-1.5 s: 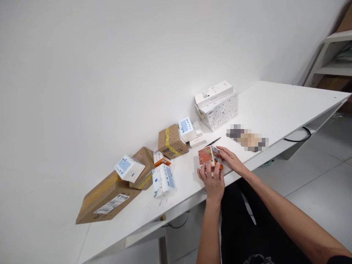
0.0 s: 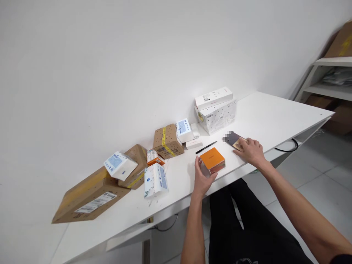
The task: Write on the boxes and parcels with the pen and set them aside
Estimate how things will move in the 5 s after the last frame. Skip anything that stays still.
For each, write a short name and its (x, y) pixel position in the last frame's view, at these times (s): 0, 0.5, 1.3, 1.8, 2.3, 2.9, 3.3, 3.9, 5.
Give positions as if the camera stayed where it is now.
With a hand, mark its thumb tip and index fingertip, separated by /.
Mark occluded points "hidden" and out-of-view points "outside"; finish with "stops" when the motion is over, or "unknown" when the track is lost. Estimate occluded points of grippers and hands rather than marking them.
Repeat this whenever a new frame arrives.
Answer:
orange box with colorful printed sides: (212, 161) (204, 159) (211, 156) (212, 155) (212, 155) (205, 156) stops
smartphone with picture case: (237, 142) (237, 141) (251, 175) (248, 167) (242, 143) stops
black pen: (206, 147) (206, 147) (206, 147) (206, 147) (206, 147) (206, 147) (206, 147) (222, 133) (208, 139)
left hand: (216, 173)/(199, 156) (212, 164)/(194, 153) (213, 167)/(212, 159) (216, 167)/(203, 152) (222, 164)/(202, 145) (208, 167)/(200, 155) (212, 179)/(206, 163) (212, 167)/(208, 156) (214, 162)/(211, 157)
right hand: (234, 148)/(239, 139) (236, 148)/(239, 139) (255, 168)/(241, 171) (252, 158)/(236, 161) (237, 148)/(239, 141) (222, 151)/(218, 149) (216, 151)/(213, 151) (221, 140)/(221, 141) (195, 142)/(200, 150)

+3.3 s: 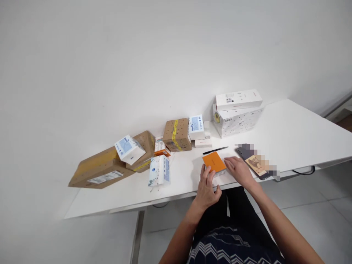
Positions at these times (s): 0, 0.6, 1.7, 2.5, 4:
black pen: (216, 150) (237, 143) (219, 151) (210, 155) (214, 150)
left hand: (216, 186)/(215, 172) (219, 177)/(218, 166) (222, 172)/(220, 166) stops
right hand: (226, 160)/(222, 158) (234, 150)/(233, 150) (208, 148)/(212, 157) (206, 150)/(211, 158) (225, 157)/(231, 160)

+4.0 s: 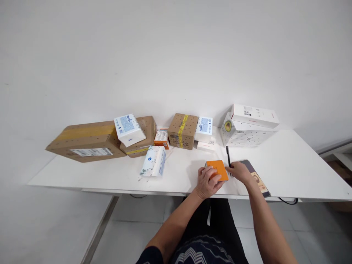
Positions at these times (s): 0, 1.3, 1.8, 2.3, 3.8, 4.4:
smartphone with picture case: (255, 178) (260, 185) (248, 208) (221, 202) (244, 193) (248, 174)
black pen: (229, 158) (235, 173) stops
right hand: (226, 167)/(232, 172) (258, 178)/(260, 172) (255, 196)/(235, 193) (227, 189)/(210, 186) (255, 184)/(236, 178) (243, 176)/(247, 172)

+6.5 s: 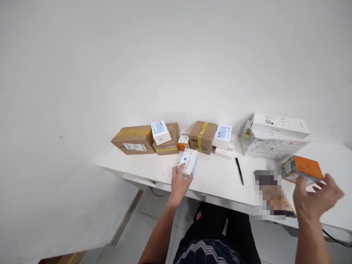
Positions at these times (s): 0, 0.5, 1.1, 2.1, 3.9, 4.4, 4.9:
white and blue tissue pack: (188, 163) (221, 181) (221, 181) (220, 183) (225, 176) stops
left hand: (190, 174)/(186, 164) (204, 170)/(210, 171) (213, 176)/(212, 169) (208, 176)/(209, 172) unknown
right hand: (294, 175)/(314, 172) (241, 185)/(237, 179) (229, 192)/(230, 184) (235, 192)/(230, 186) (248, 191)/(243, 190) (241, 175)/(245, 172) (245, 173)/(248, 182)

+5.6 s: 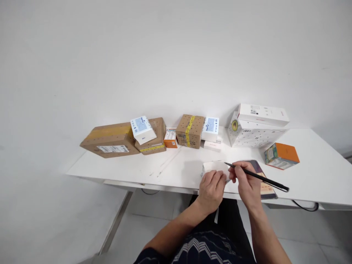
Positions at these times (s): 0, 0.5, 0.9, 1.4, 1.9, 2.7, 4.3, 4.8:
smartphone with picture case: (261, 180) (261, 180) (261, 180) (261, 180) (261, 180) (256, 174) (224, 203) (222, 199)
black pen: (257, 177) (240, 171) (238, 169) (239, 170) (234, 172) (229, 173) stops
right hand: (237, 167)/(233, 166) (229, 164)/(227, 170) (227, 163)/(226, 169) (227, 164)/(226, 169) (238, 169)/(231, 160) (249, 177)/(262, 172) (229, 183)/(209, 180) (226, 184)/(208, 178)

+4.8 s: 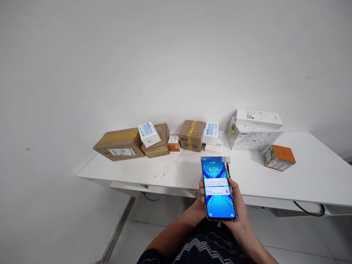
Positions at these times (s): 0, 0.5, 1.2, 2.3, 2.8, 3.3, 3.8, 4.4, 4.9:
smartphone with picture case: (218, 188) (237, 189) (248, 175) (245, 175) stops
white and blue tissue pack: hidden (211, 168) (216, 172) (250, 151) (256, 154) stops
white and blue tissue pack: (211, 133) (211, 133) (211, 133) (211, 133) (211, 133) (211, 131) (212, 131) (221, 155) (205, 175)
right hand: (224, 179)/(207, 174) (243, 178)/(229, 176) (243, 178)/(249, 172) (259, 155)/(255, 143) (216, 147)/(219, 136) (205, 143)/(208, 131) (204, 134)/(210, 131) (233, 156)/(224, 149) (221, 176)/(215, 170)

